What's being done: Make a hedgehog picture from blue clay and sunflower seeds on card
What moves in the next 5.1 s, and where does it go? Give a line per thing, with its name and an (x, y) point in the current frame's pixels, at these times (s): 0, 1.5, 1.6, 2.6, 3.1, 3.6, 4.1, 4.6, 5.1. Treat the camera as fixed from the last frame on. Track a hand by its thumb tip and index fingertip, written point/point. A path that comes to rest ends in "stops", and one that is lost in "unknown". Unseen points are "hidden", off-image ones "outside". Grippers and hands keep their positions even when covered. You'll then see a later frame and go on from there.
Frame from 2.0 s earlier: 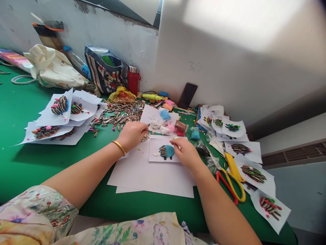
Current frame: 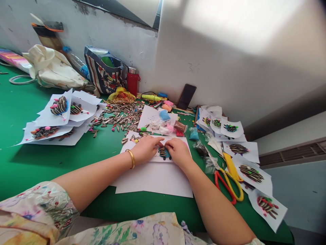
striped sunflower seed: hidden hidden hidden (163, 145) (170, 145) (167, 148) stops
left hand: (155, 147)/(165, 139) (141, 134)/(141, 135) (141, 134)/(141, 135) (165, 146)/(161, 148) (159, 142)/(159, 143) (157, 144)/(160, 143) stops

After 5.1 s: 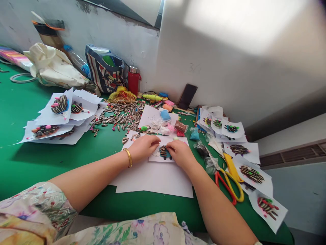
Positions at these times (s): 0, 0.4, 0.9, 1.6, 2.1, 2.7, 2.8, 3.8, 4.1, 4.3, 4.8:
left hand: (159, 144)/(161, 144) (152, 134)/(155, 134) (138, 130)/(139, 131) (139, 122)/(142, 121) (155, 138)/(157, 139) stops
right hand: (168, 148)/(165, 149) (171, 145)/(167, 146) (172, 145)/(168, 145) (177, 143)/(172, 140) (194, 116)/(189, 105) (187, 104)/(192, 100) (185, 103)/(190, 100) (178, 99)/(191, 99) (180, 100)/(189, 101) (178, 98)/(190, 100) (178, 97)/(190, 99)

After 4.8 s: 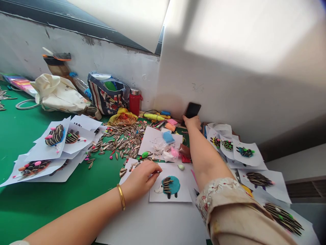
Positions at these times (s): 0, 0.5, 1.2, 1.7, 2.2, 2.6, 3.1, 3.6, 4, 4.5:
striped sunflower seed: (158, 171) (158, 172) (158, 172) (158, 172) (158, 172) (158, 172) (159, 173) (161, 181) (167, 187) (170, 184)
left hand: (157, 173)/(161, 173) (157, 172)/(161, 173) (157, 173)/(161, 174) (157, 174)/(161, 175) (157, 173)/(161, 175) (157, 173)/(161, 174) (157, 174)/(163, 172) (161, 178)/(161, 181) (166, 185)/(163, 187) (165, 183)/(165, 184)
right hand: (183, 116)/(195, 118) (187, 120)/(193, 121) (193, 119)/(192, 123) (188, 120)/(192, 124) (192, 119)/(192, 123) (194, 118)/(193, 122) (198, 125)/(196, 121) (179, 178)/(174, 174) (170, 189)/(166, 188) (176, 185)/(174, 188)

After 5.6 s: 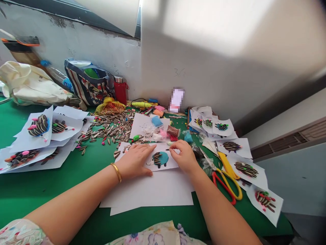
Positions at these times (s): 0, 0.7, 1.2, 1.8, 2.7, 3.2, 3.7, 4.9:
striped sunflower seed: (168, 150) (161, 156) (160, 157) (160, 157) hidden hidden hidden hidden
striped sunflower seed: hidden hidden hidden hidden hidden hidden (141, 143) (144, 176)
right hand: (171, 149)/(170, 151) (163, 156)/(162, 157) (162, 156)/(161, 157) (166, 152)/(165, 154) (166, 152)/(163, 153) (170, 151)/(165, 149) (170, 149)/(164, 147) (149, 178)/(146, 181)

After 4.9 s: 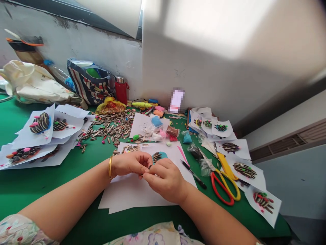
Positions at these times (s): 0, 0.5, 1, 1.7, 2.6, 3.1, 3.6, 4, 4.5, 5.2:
large white paper sheet: (144, 184) (144, 184) (144, 184) (144, 184) (144, 184) (144, 184) (144, 184) (145, 177) stops
large white paper sheet: (116, 211) (116, 211) (116, 211) (116, 211) (116, 211) (116, 211) (116, 211) (113, 205) stops
striped sunflower seed: (143, 174) (142, 171) (153, 170) (162, 159) (159, 159) (159, 159) (159, 159) (159, 158) hidden hidden
striped sunflower seed: hidden hidden hidden hidden hidden hidden hidden hidden (154, 156) (162, 158)
left hand: (150, 173)/(150, 169) (150, 167)/(150, 165) (146, 149)/(147, 147) (146, 152)/(150, 152) (149, 170)/(151, 156) (149, 170)/(150, 157) (149, 170)/(151, 157) (147, 166)/(150, 152) (153, 159)/(158, 142) (149, 152)/(152, 143)
right hand: (148, 176)/(145, 179) (149, 175)/(141, 176) (154, 169)/(154, 172) (166, 159)/(164, 160) (162, 158)/(162, 159) (162, 158)/(162, 160) (162, 158)/(161, 159) (164, 155)/(162, 156) (158, 158)/(155, 156) (166, 158)/(161, 156)

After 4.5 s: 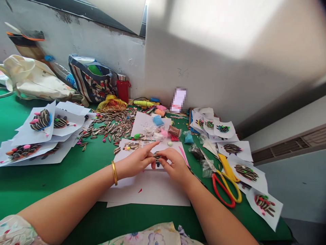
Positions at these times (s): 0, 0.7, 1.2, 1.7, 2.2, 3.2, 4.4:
striped sunflower seed: (155, 157) (163, 158) (162, 160) (161, 160) (161, 160) hidden hidden
striped sunflower seed: hidden hidden hidden hidden hidden (165, 155) (161, 163)
left hand: (154, 159)/(159, 142) (150, 152)/(153, 143) (149, 153)/(153, 144) (149, 153)/(152, 144) (149, 140)/(153, 141) (152, 148)/(154, 147) (148, 152)/(153, 150)
right hand: (160, 159)/(156, 157) (167, 159)/(162, 156) (166, 159)/(162, 160) (163, 160)/(160, 160) (164, 159)/(161, 159) (169, 154)/(165, 153) (165, 162)/(161, 163)

